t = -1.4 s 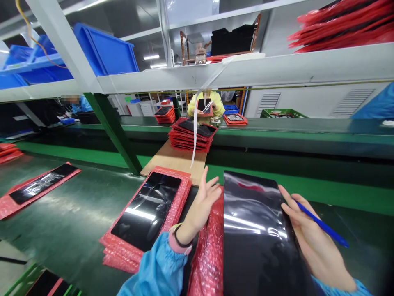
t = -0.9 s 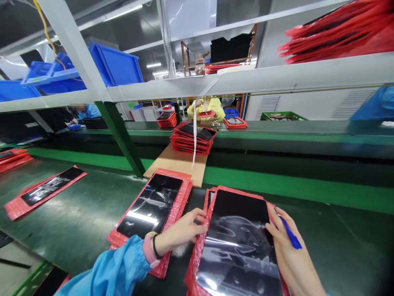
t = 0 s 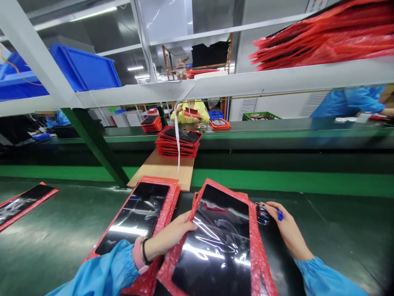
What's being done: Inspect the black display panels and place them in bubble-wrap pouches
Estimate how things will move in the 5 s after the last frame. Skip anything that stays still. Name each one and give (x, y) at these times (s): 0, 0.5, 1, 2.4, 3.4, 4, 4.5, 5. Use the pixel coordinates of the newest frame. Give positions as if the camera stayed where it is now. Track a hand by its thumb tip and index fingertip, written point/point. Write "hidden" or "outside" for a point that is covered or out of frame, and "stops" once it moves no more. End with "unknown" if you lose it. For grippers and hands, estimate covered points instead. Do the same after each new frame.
black display panel: (217, 243) (139, 223) (132, 221) stops
black display panel: hidden (223, 242) (223, 242) (223, 237) (224, 192) (230, 167) (237, 183) (240, 182)
red bubble-wrap pouch: (215, 245) (139, 226) (134, 222) stops
blue pen: (280, 215) (286, 218) (298, 248) (308, 260) (306, 211) (286, 199) (284, 213) (284, 218)
left hand: (198, 228)/(204, 222) (130, 214)/(136, 202) (126, 208)/(125, 199) (211, 228)/(211, 203) (205, 174)/(202, 161) (207, 183)/(213, 174) (234, 224)/(251, 219) (222, 202)/(234, 207)
right hand: (264, 205)/(266, 204) (268, 206)/(272, 202) (271, 220)/(253, 224) (265, 233)/(259, 249) (256, 189)/(254, 185) (261, 175)/(249, 168) (263, 195)/(246, 181) (260, 201)/(249, 180)

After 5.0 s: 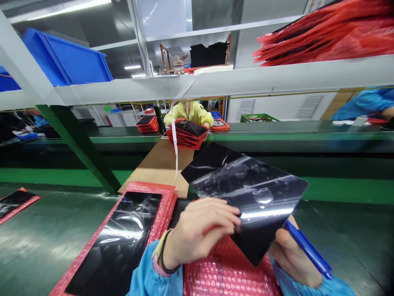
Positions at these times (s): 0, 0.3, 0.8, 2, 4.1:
black display panel: (245, 193) (258, 190) (205, 173) (204, 199) (256, 220)
blue pen: (307, 247) (327, 257) (271, 237) (334, 263) (351, 234)
left hand: (228, 224)/(244, 232) (200, 177)/(197, 183) (164, 184)/(168, 185) (156, 175)/(156, 182) (224, 246)/(193, 191)
right hand: (276, 224)/(257, 192) (297, 227)/(273, 191) (237, 215)/(250, 175) (266, 219)/(253, 216) (286, 220)/(332, 228)

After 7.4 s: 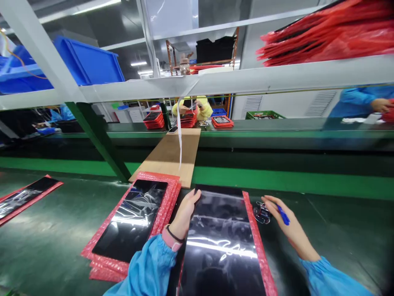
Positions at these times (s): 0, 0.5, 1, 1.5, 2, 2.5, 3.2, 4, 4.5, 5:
black display panel: hidden (224, 245) (214, 245) (194, 246) (133, 214) (134, 210) stops
black display panel: hidden hidden hidden (226, 243) (226, 243) (226, 243) (229, 247) (239, 209) (238, 179) (229, 181)
red bubble-wrap pouch: (225, 247) (225, 247) (218, 253) (190, 252) (135, 219) (136, 213) stops
blue pen: (283, 215) (281, 219) (262, 256) (284, 255) (282, 251) (283, 265) (287, 265) (361, 256) (332, 226) (304, 208)
right hand: (267, 201)/(268, 197) (266, 205)/(270, 201) (242, 240)/(237, 228) (254, 229)/(254, 223) (254, 227)/(249, 225) (243, 245)/(254, 261) (248, 246)/(266, 267) (315, 216)/(296, 210) (280, 192)/(271, 182) (258, 184)/(260, 185)

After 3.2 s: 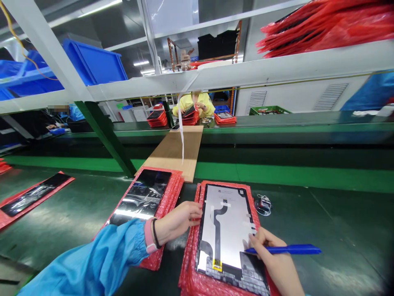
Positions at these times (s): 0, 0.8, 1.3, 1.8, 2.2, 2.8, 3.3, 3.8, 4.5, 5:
black display panel: (229, 234) (238, 198) (236, 169) (228, 172) (221, 153) (243, 167) (256, 171) (213, 152) (213, 172) (211, 175)
blue pen: (284, 250) (354, 239) (326, 211) (301, 196) (293, 183) (291, 191) (313, 205) (263, 195) (289, 211) (300, 209)
left hand: (204, 214)/(203, 208) (222, 183)/(218, 168) (215, 157)/(211, 147) (209, 158)/(206, 149) (205, 160)/(207, 155) (247, 212)/(247, 208) (203, 153)/(202, 156) (174, 154)/(177, 154) (172, 153)/(174, 155) (174, 152)/(174, 157)
right hand: (247, 233)/(264, 253) (311, 203)/(293, 199) (277, 180)/(269, 172) (256, 175)/(259, 176) (264, 163)/(260, 155) (272, 179)/(255, 170) (305, 192)/(267, 176) (238, 184)/(247, 155) (247, 188)/(243, 191) (254, 187)/(244, 190)

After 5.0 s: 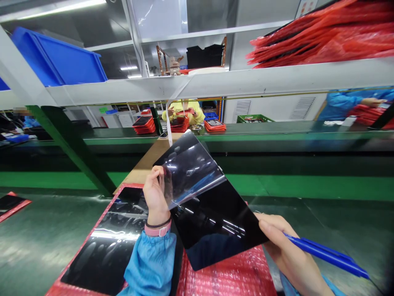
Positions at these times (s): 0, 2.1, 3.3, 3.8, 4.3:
black display panel: (206, 201) (258, 232) (251, 234) (249, 236) (252, 241)
blue pen: (323, 253) (359, 238) (312, 205) (325, 217) (307, 205)
left hand: (160, 171)/(159, 177) (214, 237)/(199, 191) (197, 188)/(206, 175) (206, 183)/(206, 171) (208, 182)/(206, 170)
right hand: (261, 220)/(247, 219) (289, 220)/(332, 227) (281, 194)/(294, 185) (279, 189)/(288, 191) (271, 190)/(280, 182)

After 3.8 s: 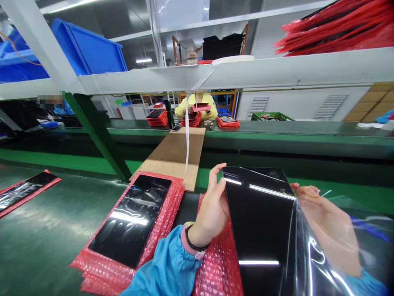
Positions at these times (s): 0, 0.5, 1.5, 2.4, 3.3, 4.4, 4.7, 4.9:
black display panel: (268, 234) (270, 239) (293, 237) (291, 242) (236, 252) (237, 254) (239, 264) (238, 264)
red bubble-wrap pouch: (220, 263) (220, 263) (220, 263) (220, 263) (220, 263) (220, 263) (220, 263) (233, 259)
blue pen: (360, 226) (337, 210) (380, 228) (381, 231) (329, 229) (289, 294) (290, 289) (288, 287)
left hand: (225, 177)/(224, 165) (227, 176)/(224, 164) (276, 253)/(244, 168) (272, 243)/(254, 171) (222, 218)/(215, 197) (211, 223)/(209, 214) (223, 231)/(222, 223) (221, 234)/(220, 229)
right hand: (304, 191)/(315, 194) (294, 191)/(305, 184) (314, 191)/(327, 186) (312, 193)/(323, 188) (303, 208)/(301, 201) (262, 263)/(254, 248) (261, 258)/(254, 247) (260, 257)/(253, 246)

